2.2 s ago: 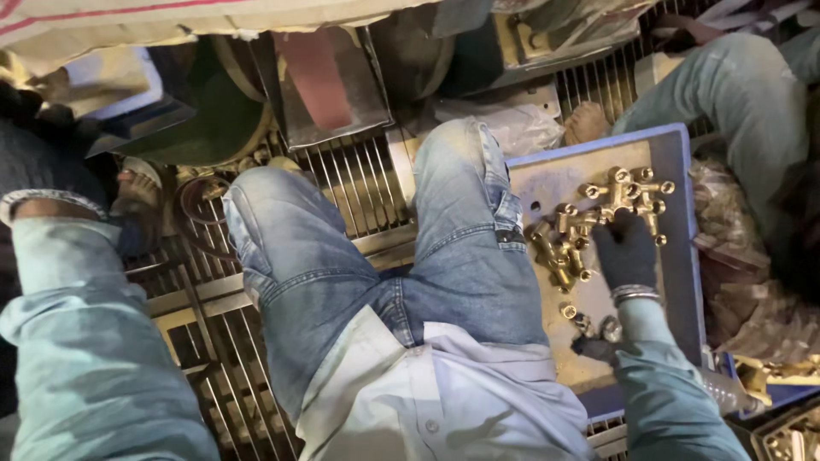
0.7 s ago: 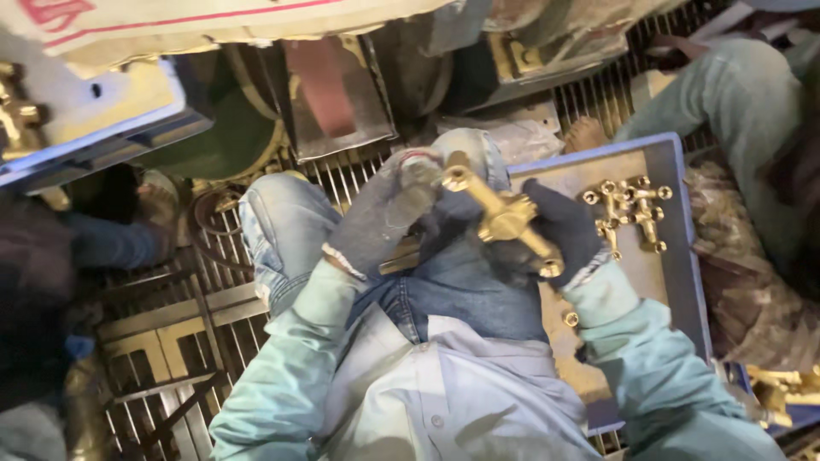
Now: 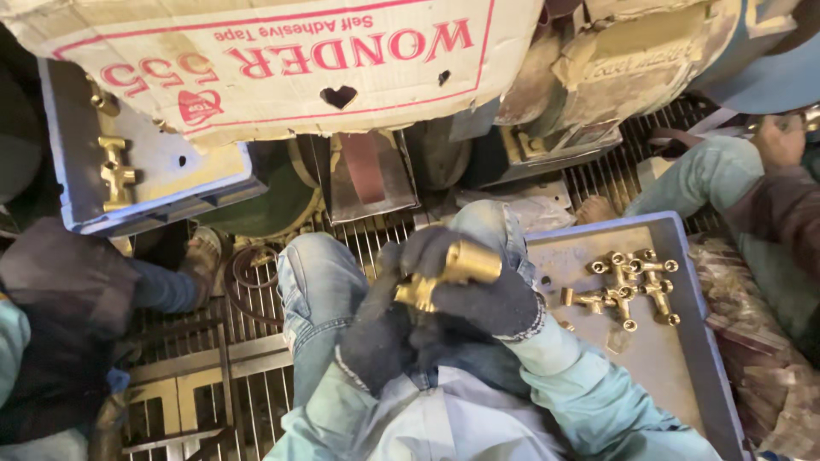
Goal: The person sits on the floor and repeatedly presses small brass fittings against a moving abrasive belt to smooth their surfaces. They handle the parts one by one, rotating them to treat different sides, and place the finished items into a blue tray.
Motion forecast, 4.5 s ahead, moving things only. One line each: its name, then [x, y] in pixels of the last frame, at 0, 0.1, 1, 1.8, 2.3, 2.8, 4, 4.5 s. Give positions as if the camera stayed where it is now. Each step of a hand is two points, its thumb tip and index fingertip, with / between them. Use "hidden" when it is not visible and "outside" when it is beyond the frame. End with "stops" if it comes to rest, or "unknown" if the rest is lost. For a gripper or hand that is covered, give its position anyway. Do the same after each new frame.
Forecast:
brass cross-shaped fitting: [442, 275] [429, 284] [400, 220] [424, 217] [408, 220] [380, 227] [407, 218] [406, 218]
left hand: [386, 263]/[428, 280] [375, 262]/[407, 273] [349, 208]/[363, 216] [427, 240]/[407, 225] [356, 227]/[373, 235] [344, 229]/[347, 232] [373, 215]/[381, 222] [378, 228]/[380, 231]
right hand: [428, 303]/[424, 267] [431, 307]/[418, 265] [444, 209]/[435, 212] [422, 209]/[434, 201] [457, 201]/[447, 200] [424, 208]/[414, 211] [446, 210]/[442, 214] [439, 204]/[437, 215]

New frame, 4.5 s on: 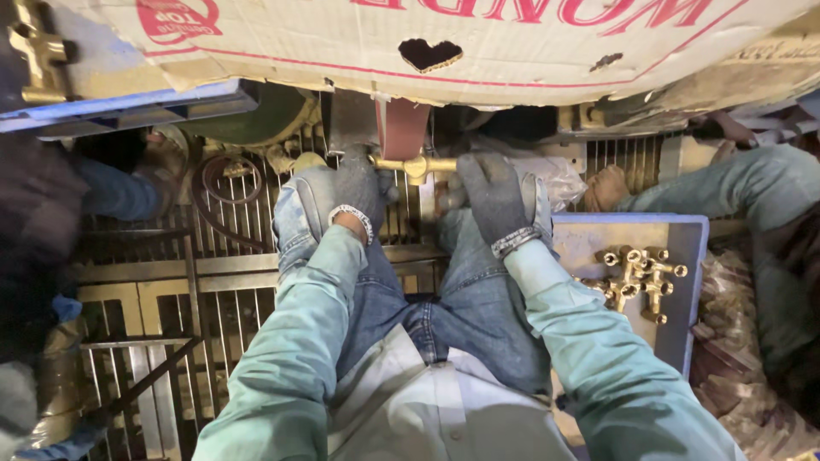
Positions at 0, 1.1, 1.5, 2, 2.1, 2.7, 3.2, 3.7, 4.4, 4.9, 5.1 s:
brass cross-shaped fitting: [416, 166] [419, 161] [444, 204] [391, 193] [391, 180] [383, 175] [375, 163] [378, 177] [431, 264] [422, 178] [420, 167]
left hand: [378, 169]/[380, 172] [365, 159]/[372, 170] [383, 215]/[364, 187] [346, 198]/[342, 189] [350, 186]/[345, 180] [334, 156]/[342, 165] [332, 141]/[346, 167] [314, 161]/[337, 165] [371, 253]/[379, 244] [390, 178]/[379, 172] [403, 181]/[400, 164]
right hand: [463, 160]/[455, 172] [463, 140]/[455, 152] [478, 209]/[481, 206] [443, 161]/[426, 176] [433, 158]/[415, 166] [430, 201]/[416, 184] [424, 192]/[421, 188] [432, 164]/[425, 164] [464, 258]/[449, 252] [468, 168]/[459, 173] [460, 167]/[456, 171]

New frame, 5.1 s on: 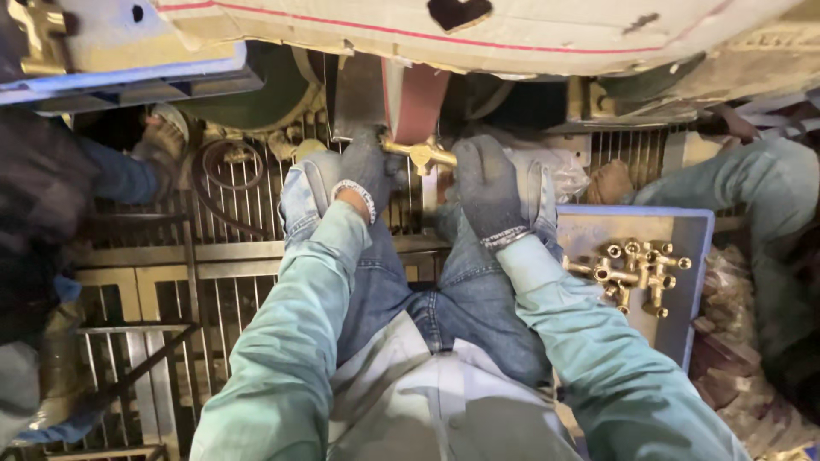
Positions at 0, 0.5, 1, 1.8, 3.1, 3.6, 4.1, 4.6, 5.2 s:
brass cross-shaped fitting: [422, 154] [425, 159] [433, 158] [408, 188] [379, 133] [378, 136] [378, 213] [435, 207] [414, 172]
left hand: [403, 170]/[401, 152] [373, 144]/[386, 146] [362, 130]/[382, 156] [358, 179]/[350, 163] [328, 100]/[334, 122] [324, 113]/[336, 129] [309, 195]/[323, 191] [412, 236]/[408, 194] [402, 163]/[401, 165]
right hand: [462, 151]/[457, 156] [474, 163]/[467, 137] [454, 168]/[448, 162] [463, 153]/[447, 164] [429, 169]/[421, 159] [433, 168]/[431, 153] [439, 221]/[439, 190] [434, 229]/[434, 182] [419, 151]/[419, 165]

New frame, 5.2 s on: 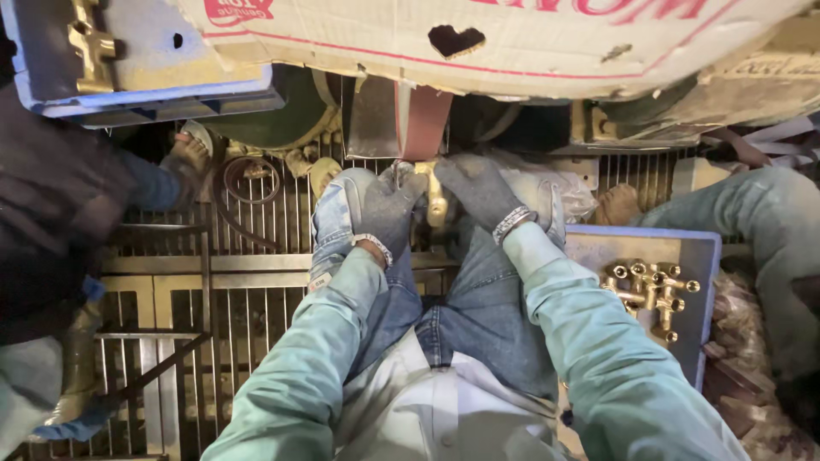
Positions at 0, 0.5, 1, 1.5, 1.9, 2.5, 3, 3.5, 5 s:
brass cross-shaped fitting: [433, 190] [436, 175] [464, 250] [441, 209] [422, 172] [422, 177] [427, 174] [422, 177] [246, 111]
left hand: [422, 180]/[421, 182] [422, 178]/[422, 180] [380, 222]/[402, 229] [379, 191]/[402, 213] [376, 145]/[389, 161] [373, 150]/[380, 166] [380, 154]/[391, 170] [376, 150]/[381, 168] [303, 152]/[305, 147]
right hand: [439, 170]/[438, 183] [450, 194]/[443, 170] [470, 283]/[452, 261] [484, 224]/[479, 212] [453, 158]/[460, 177] [452, 168]/[456, 180] [462, 173]/[465, 186] [454, 168]/[456, 182] [634, 301]/[644, 292]

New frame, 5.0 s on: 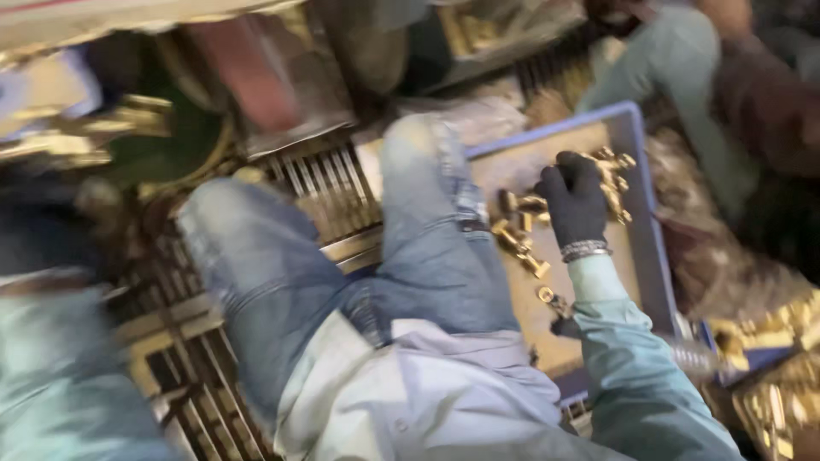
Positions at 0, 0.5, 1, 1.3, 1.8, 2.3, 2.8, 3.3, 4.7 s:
brass cross-shaped fitting: [87, 131] [39, 115] outside outside stops
brass cross-shaped fitting: [519, 246] [502, 235] [514, 168] [395, 143] [315, 229] [323, 134] [315, 128] [336, 124] [283, 147]
left hand: [142, 143]/[145, 138] [108, 164]/[121, 166] [277, 199]/[288, 194] [382, 250]/[358, 186] [239, 207]/[270, 206] [253, 136]/[283, 147] [279, 143]/[294, 149] [349, 146]/[336, 146] [261, 163]/[252, 161]
right hand: [546, 175]/[554, 163] [497, 250]/[521, 230] [507, 190]/[498, 163] [402, 145]/[376, 127] [380, 218]/[357, 189] [379, 115]/[368, 117] [367, 115]/[362, 119] [356, 121]/[366, 114] [322, 169]/[317, 163]

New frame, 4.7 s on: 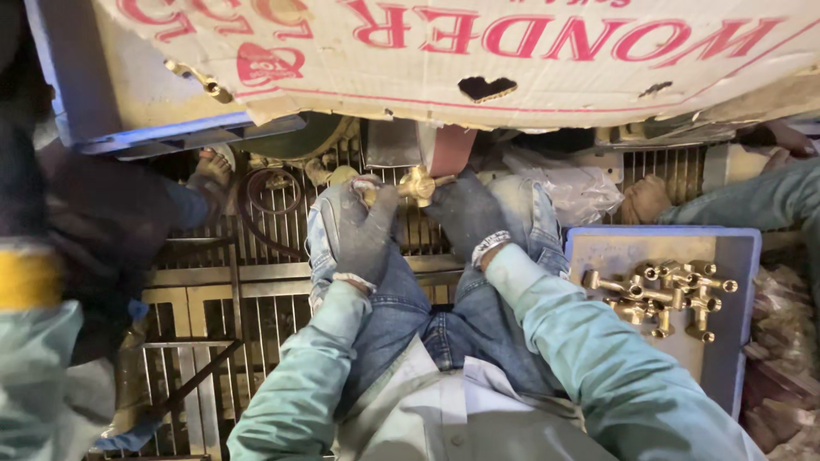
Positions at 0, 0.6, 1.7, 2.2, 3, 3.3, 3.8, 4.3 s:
brass cross-shaped fitting: [416, 187] [416, 221] [450, 178] [460, 164] [480, 187] [448, 191] [418, 179] [418, 174]
left hand: [392, 195]/[382, 189] [381, 230]/[375, 218] [398, 158]/[412, 166] [400, 176]/[407, 179] [418, 208]/[406, 181] [401, 202]/[390, 172] [385, 181]/[375, 171] [376, 155]/[375, 160]
right hand: [433, 208]/[430, 199] [452, 233]/[441, 223] [496, 170]/[489, 176] [489, 152]/[482, 154] [510, 196]/[511, 172] [507, 172]/[484, 166] [440, 194]/[439, 179] [454, 194]/[443, 174]

